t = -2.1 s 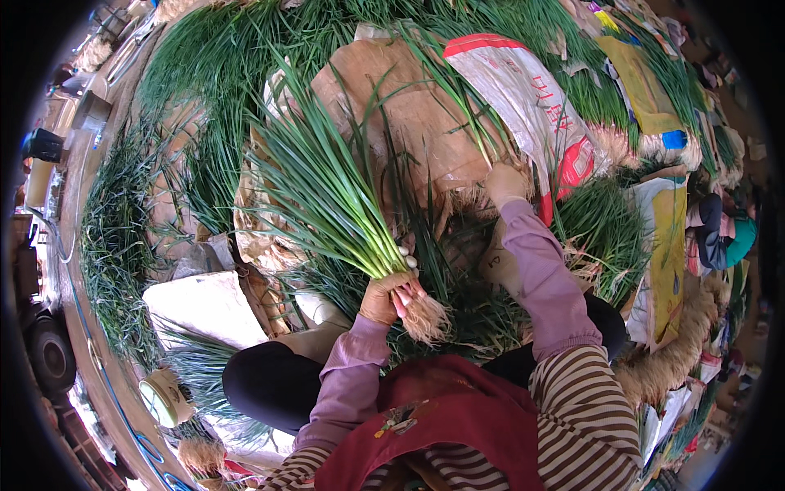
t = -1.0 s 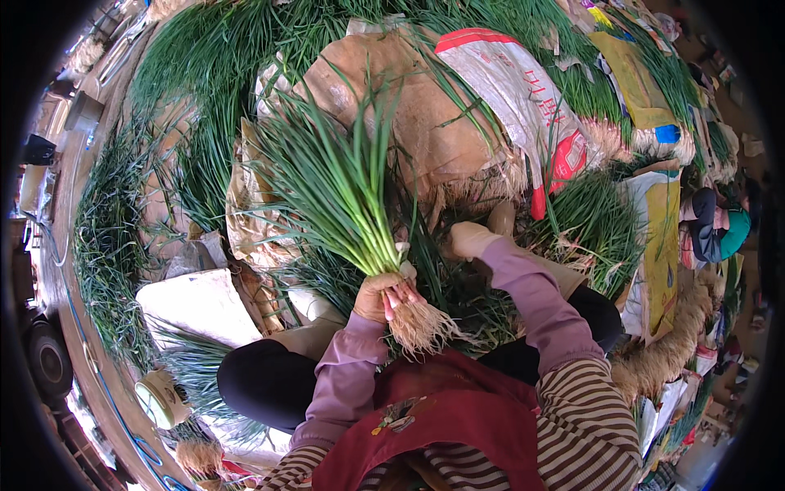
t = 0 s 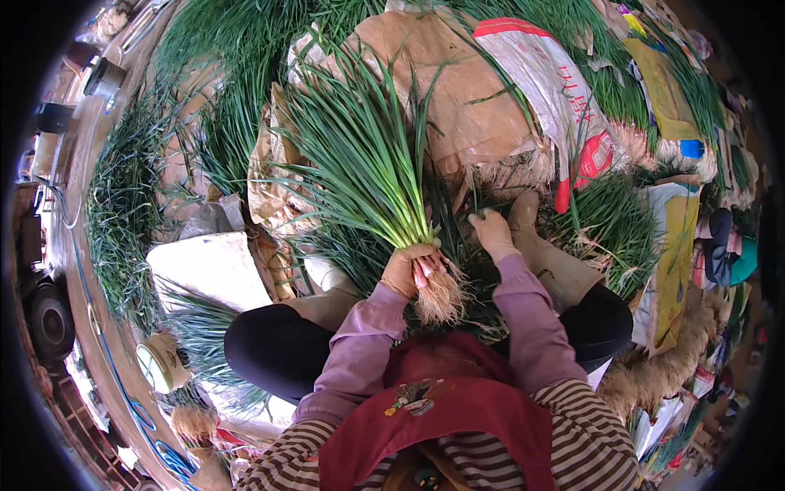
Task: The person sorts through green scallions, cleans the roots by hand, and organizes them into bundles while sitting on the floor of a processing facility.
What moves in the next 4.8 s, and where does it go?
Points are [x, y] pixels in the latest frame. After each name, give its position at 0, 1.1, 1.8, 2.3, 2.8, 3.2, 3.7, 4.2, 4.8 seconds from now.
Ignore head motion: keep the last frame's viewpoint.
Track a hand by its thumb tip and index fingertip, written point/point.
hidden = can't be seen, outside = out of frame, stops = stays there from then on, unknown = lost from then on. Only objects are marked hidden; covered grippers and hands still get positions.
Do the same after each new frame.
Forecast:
large bundle of cleaned scallions: [388, 199] [378, 188] [383, 177] [356, 174] [295, 193] [299, 203] [338, 223] [320, 245] [307, 248]
bunch of uncleaned scallions: hidden hidden [524, 88] [524, 75] [439, 80] [428, 104] stops
single scallion: hidden hidden hidden hidden hidden hidden [382, 176] [336, 196] hidden
left hand: [428, 248]/[435, 251] [421, 243]/[430, 234] [428, 241]/[431, 227] [407, 234]/[410, 216] [350, 245]/[365, 239] [347, 251]/[355, 234] [390, 273]/[396, 280] [364, 294]/[373, 286] [357, 284]/[360, 265]
right hand: [466, 216]/[474, 220] [527, 159]/[524, 158] [537, 118]/[536, 128] [526, 121]/[528, 110] [480, 151]/[477, 140] [458, 122]/[472, 125] [395, 243]/[401, 238] [415, 272]/[421, 270] [371, 220]/[380, 215]

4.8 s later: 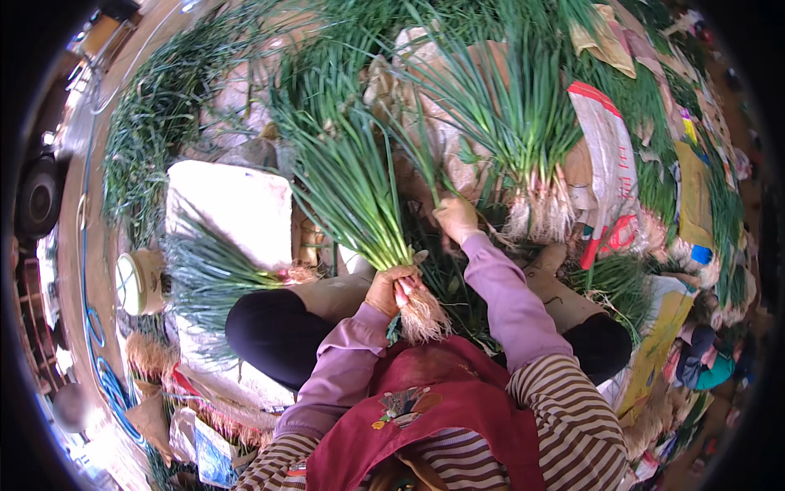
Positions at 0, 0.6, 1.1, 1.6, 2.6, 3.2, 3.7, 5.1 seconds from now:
large bundle of cleaned scallions: [368, 218] [381, 223] [373, 218] [392, 207] [421, 207] [417, 213] [437, 214] [419, 212]
single scallion: [426, 160] [427, 221] hidden hidden hidden hidden hidden hidden
thin scallion: [481, 219] [481, 219] [461, 202] hidden hidden hidden hidden hidden
left hand: [408, 270]/[413, 253] [417, 270]/[425, 277] [402, 269]/[415, 249] [440, 267]/[450, 251] [452, 269]/[461, 259] [449, 267]/[454, 278] [445, 276]/[449, 288] [442, 267]/[447, 280]
right hand: [428, 216]/[437, 215] [428, 243]/[434, 257] [474, 238]/[486, 237] [640, 295]/[640, 295] [526, 193]/[531, 196] [467, 239]/[460, 243] [458, 248]/[459, 251] [457, 237]/[461, 244]

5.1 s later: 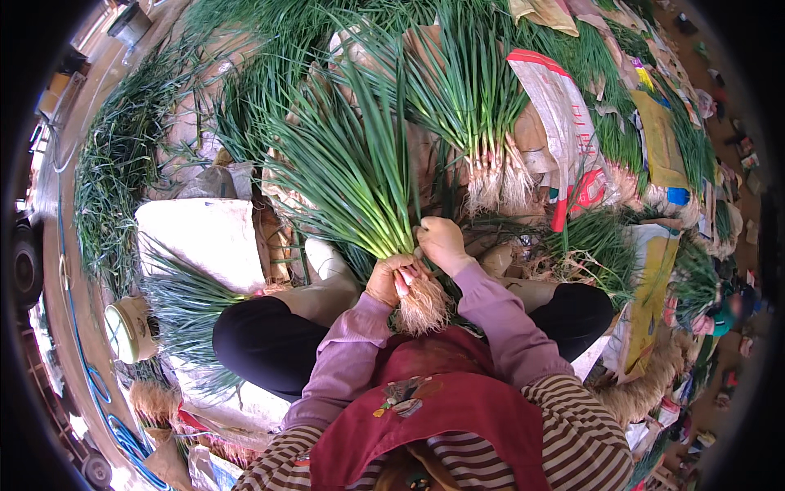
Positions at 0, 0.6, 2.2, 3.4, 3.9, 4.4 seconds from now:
thin scallion: hidden hidden [438, 200] [407, 265] [585, 175] hidden
left hand: [407, 257]/[414, 268] [399, 252]/[412, 241] [400, 260]/[415, 248] [386, 265]/[390, 275] [388, 261]/[406, 243] [374, 279]/[395, 247]
right hand: [418, 224]/[424, 231] [475, 165]/[477, 166] [444, 233]/[444, 234] [469, 231]/[471, 220] [589, 216]/[588, 214] [403, 247]/[396, 242]

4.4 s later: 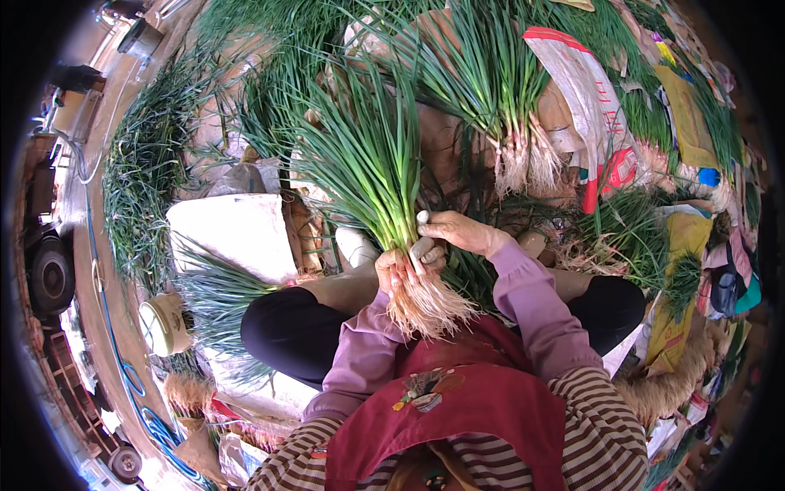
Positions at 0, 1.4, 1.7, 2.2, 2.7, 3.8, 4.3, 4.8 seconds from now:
large bundle of cleaned scallions: [385, 196] [363, 188] [375, 192] [377, 198] [387, 197] [394, 191] [397, 194] [388, 193]
single scallion: hidden [469, 104] [416, 171] [424, 180] [427, 165] hidden hidden hidden
single scallion: hidden hidden hidden hidden hidden [474, 121] [426, 157] hidden
left hand: [398, 266]/[417, 233] [405, 234]/[417, 221] [419, 233]/[428, 238] [419, 236]/[425, 248] [434, 239]/[443, 247] [429, 235]/[438, 245] [426, 240]/[434, 252] [420, 245]/[436, 237]
right hand: [427, 233]/[420, 229] [491, 147]/[496, 146] [456, 215]/[465, 219] [442, 204]/[448, 213] [440, 203]/[453, 201] [474, 181]/[477, 180] [446, 212]/[448, 223] [500, 139]/[502, 139]

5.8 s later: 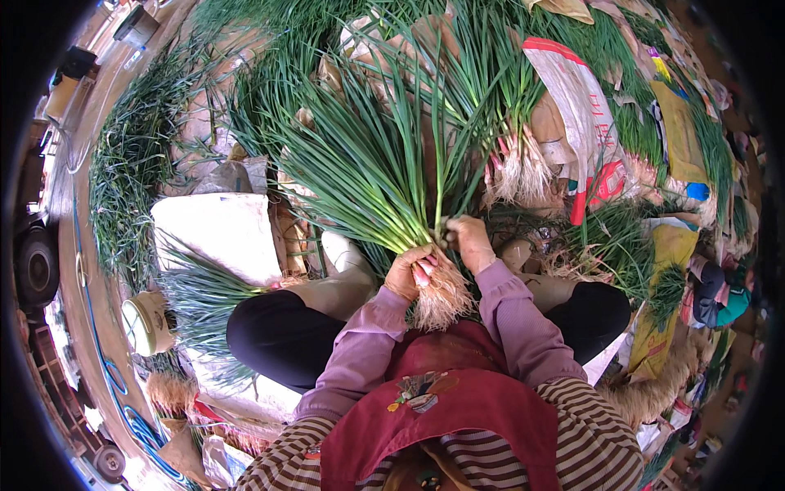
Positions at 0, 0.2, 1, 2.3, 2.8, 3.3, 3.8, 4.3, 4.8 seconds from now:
single scallion: hidden hidden [446, 142] [435, 168] [435, 168] [432, 165] [429, 170] hidden hidden
single scallion: hidden hidden hidden hidden hidden hidden hidden [481, 129] [446, 165]
left hand: [429, 248]/[434, 258] [428, 253]/[434, 257] [419, 242]/[432, 220] [413, 246]/[434, 242] [400, 246]/[411, 261] [412, 247]/[422, 260] [408, 264]/[433, 242] [410, 245]/[428, 236] [409, 246]/[417, 259]
right hand: [449, 222]/[445, 224] [445, 228]/[445, 229] [475, 209]/[479, 211] [458, 264]/[460, 255] [439, 208]/[429, 219] [447, 230]/[451, 233] [474, 223]/[479, 222] [479, 201]/[484, 200] [442, 216]/[447, 219]

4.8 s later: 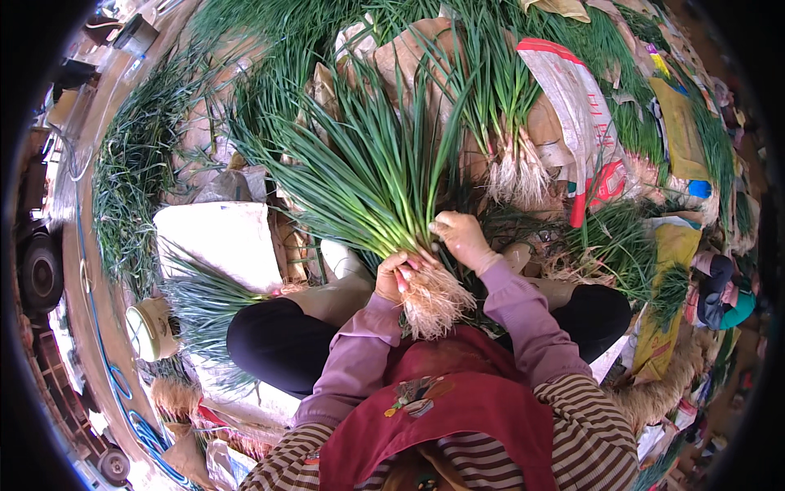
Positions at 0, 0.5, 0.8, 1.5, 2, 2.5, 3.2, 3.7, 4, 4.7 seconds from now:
single scallion: hidden [483, 111] [472, 115] [431, 170] hidden hidden hidden hidden hidden hidden
single scallion: hidden hidden hidden [448, 151] [447, 143] [436, 184] hidden hidden hidden hidden
single scallion: hidden hidden hidden [480, 127] [480, 127] [480, 127] [484, 121] [474, 126] [452, 166] hidden
left hand: [404, 253]/[412, 267] [398, 263]/[424, 235] [402, 253]/[424, 241] [404, 252]/[409, 269] [395, 253]/[419, 228] [399, 250]/[413, 263] [404, 249]/[427, 226] [400, 244]/[424, 234] [403, 247]/[416, 257] [397, 254]/[426, 239]
right hand: [437, 223]/[442, 225] [491, 145]/[496, 150] [488, 152]/[492, 157] [431, 213]/[435, 223] [460, 196]/[467, 200] [439, 218]/[445, 228] [485, 175]/[489, 176] [474, 182]/[479, 186] [460, 230]/[464, 240] [480, 187]/[478, 192]

